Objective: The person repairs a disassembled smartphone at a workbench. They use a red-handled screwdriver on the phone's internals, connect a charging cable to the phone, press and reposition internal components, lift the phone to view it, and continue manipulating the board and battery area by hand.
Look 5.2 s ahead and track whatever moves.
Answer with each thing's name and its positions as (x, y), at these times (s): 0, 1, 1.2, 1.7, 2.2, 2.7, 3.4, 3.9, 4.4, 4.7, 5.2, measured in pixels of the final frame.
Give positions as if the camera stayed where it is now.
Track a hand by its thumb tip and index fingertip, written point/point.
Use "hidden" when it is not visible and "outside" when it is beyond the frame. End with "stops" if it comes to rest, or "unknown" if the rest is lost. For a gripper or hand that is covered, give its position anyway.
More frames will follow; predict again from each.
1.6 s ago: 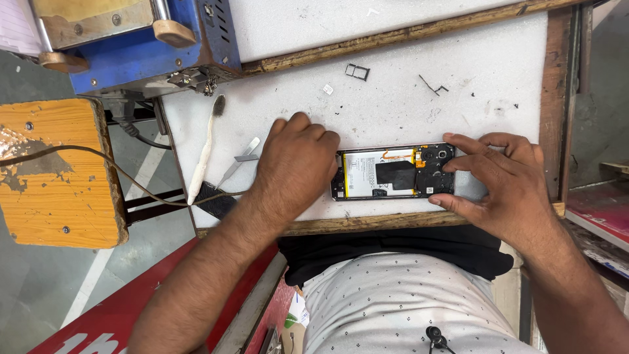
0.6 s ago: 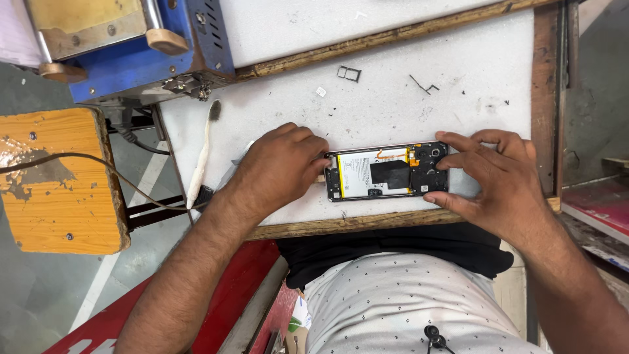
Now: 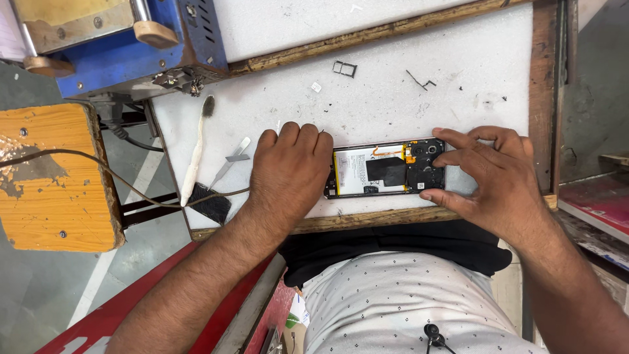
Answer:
opened smartphone with exposed battery: (384, 169) (385, 167) (385, 167) (386, 167) (387, 168) (386, 170) (397, 170) (400, 169) (395, 171) (400, 159) (343, 110)
brown braided charging cable: (128, 184) (124, 183) (123, 182) (123, 183) (124, 182) (127, 184) (129, 188) (129, 188) (138, 192) (142, 188) (176, 187)
left hand: (316, 161)/(314, 155) (330, 150)/(323, 149) (328, 150)/(320, 150) (324, 152)/(322, 152) (325, 153)/(323, 147) (320, 171)/(317, 168) (308, 176)/(303, 161) (361, 187)/(348, 146) (379, 173)/(366, 151) (372, 167)/(359, 155) (347, 139)/(344, 130)
right hand: (426, 203)/(441, 166) (428, 203)/(445, 165) (430, 202)/(446, 164) (429, 202)/(445, 164) (430, 203)/(448, 165) (429, 206)/(448, 166) (443, 205)/(459, 167) (449, 203)/(464, 171) (462, 161)/(460, 134) (459, 165)/(456, 126) (398, 177)/(387, 130)

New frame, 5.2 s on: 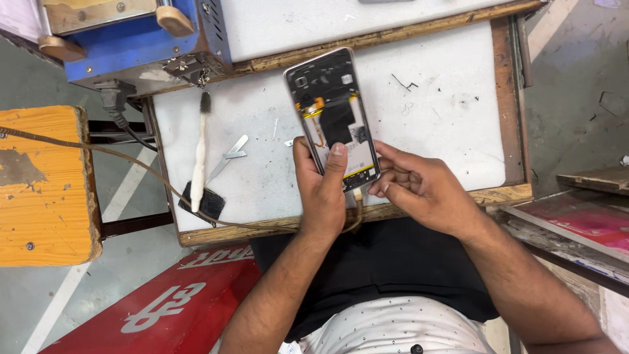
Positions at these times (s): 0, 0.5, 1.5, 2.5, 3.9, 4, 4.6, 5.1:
opened smartphone with exposed battery: (332, 120) (305, 137) (304, 145) (306, 143) (319, 139) (323, 137) (333, 131) (338, 127)
left hand: (337, 145)/(333, 139) (318, 162)/(322, 136) (321, 173)/(318, 145) (323, 170)/(319, 144) (339, 170)/(339, 147) (341, 168)/(341, 147) (350, 164)/(351, 144) (353, 161)/(354, 143)
right hand: (385, 184)/(373, 140) (368, 177)/(359, 150) (376, 175)/(361, 156) (387, 169)/(367, 153) (386, 169)/(381, 149) (389, 168)/(383, 150) (397, 172)/(393, 154) (400, 171)/(394, 157)

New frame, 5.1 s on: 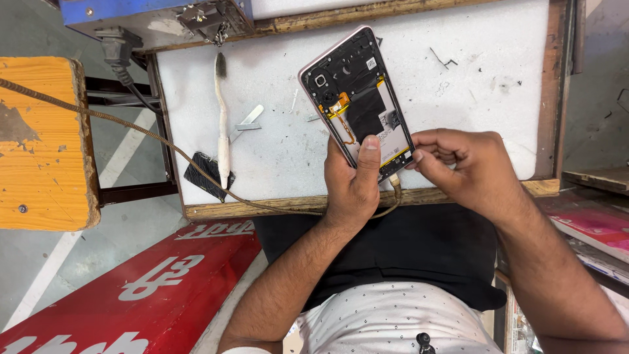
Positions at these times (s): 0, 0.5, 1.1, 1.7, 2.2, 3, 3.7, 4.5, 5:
opened smartphone with exposed battery: (356, 104) (356, 104) (354, 105) (354, 105) (352, 104) (354, 104) (357, 108) (362, 116) (359, 121)
right hand: (416, 156)/(410, 141) (417, 160)/(407, 148) (413, 159)/(400, 149) (411, 161)/(398, 152) (411, 156)/(400, 151) (402, 136)/(405, 153) (407, 122)/(396, 141) (407, 160)/(398, 123) (403, 165)/(393, 130)

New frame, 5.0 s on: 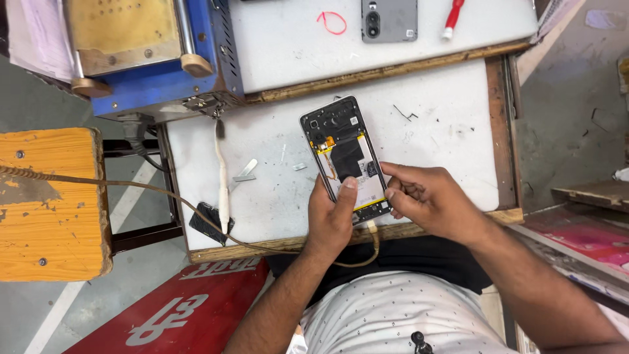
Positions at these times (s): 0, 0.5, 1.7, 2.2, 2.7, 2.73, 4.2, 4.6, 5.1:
opened smartphone with exposed battery: (346, 160) (350, 161) (348, 161) (352, 167) (356, 168) (354, 167) (353, 163) stops
left hand: (351, 182)/(357, 168) (355, 182)/(359, 170) (357, 183)/(361, 169) (359, 187)/(364, 176) (362, 190)/(367, 179) (363, 190)/(367, 179) (365, 191)/(367, 179) (366, 190)/(367, 177) (369, 187)/(368, 176)
right hand: (389, 197)/(377, 166) (387, 191)/(378, 171) (391, 183)/(378, 172) (389, 185)/(382, 184) (393, 186)/(384, 184) (394, 189)/(384, 183) (393, 185)/(380, 163) (393, 170)/(384, 167) (386, 151)/(391, 170)

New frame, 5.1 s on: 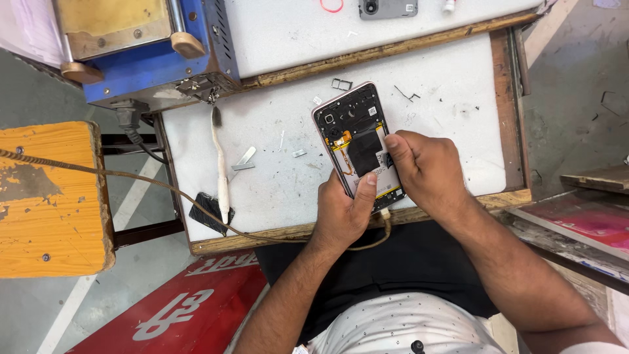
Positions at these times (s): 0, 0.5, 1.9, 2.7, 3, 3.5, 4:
right hand: (388, 137)/(394, 158) (395, 145)/(393, 160) (404, 164)/(394, 131) (399, 152)/(393, 131) (406, 160)/(398, 136) (400, 167)/(389, 146) (406, 165)/(396, 152)

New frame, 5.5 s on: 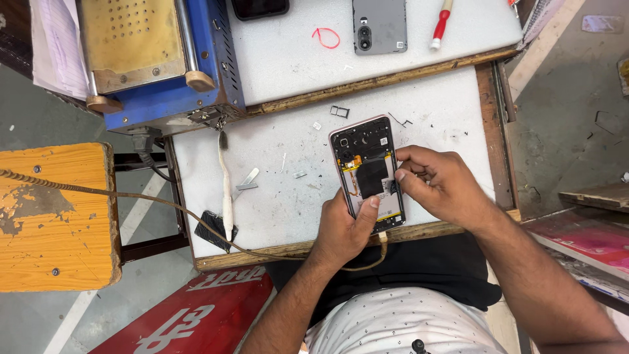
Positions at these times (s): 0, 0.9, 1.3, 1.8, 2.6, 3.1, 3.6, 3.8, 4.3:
opened smartphone with exposed battery: (368, 175) (367, 179) (369, 180) (366, 181) (371, 180) (370, 180) (369, 183) (372, 185) (353, 200)
brown braided charging cable: (187, 210) (186, 213) (186, 214) (187, 215) (186, 212) (185, 213) (185, 214) (185, 216) (136, 205)
left hand: (375, 198)/(374, 192) (377, 204)/(374, 199) (378, 207)/(373, 198) (373, 203)/(372, 198) (377, 202)/(373, 197) (377, 204)/(372, 197) (377, 207)/(373, 201) (377, 209)/(373, 200) (332, 210)/(337, 181)
right hand: (398, 176)/(390, 160) (393, 157)/(395, 175) (396, 162)/(395, 171) (397, 170)/(386, 149) (400, 147)/(391, 157) (398, 157)/(393, 145) (408, 141)/(406, 108) (409, 144)/(398, 123) (416, 185)/(413, 168)

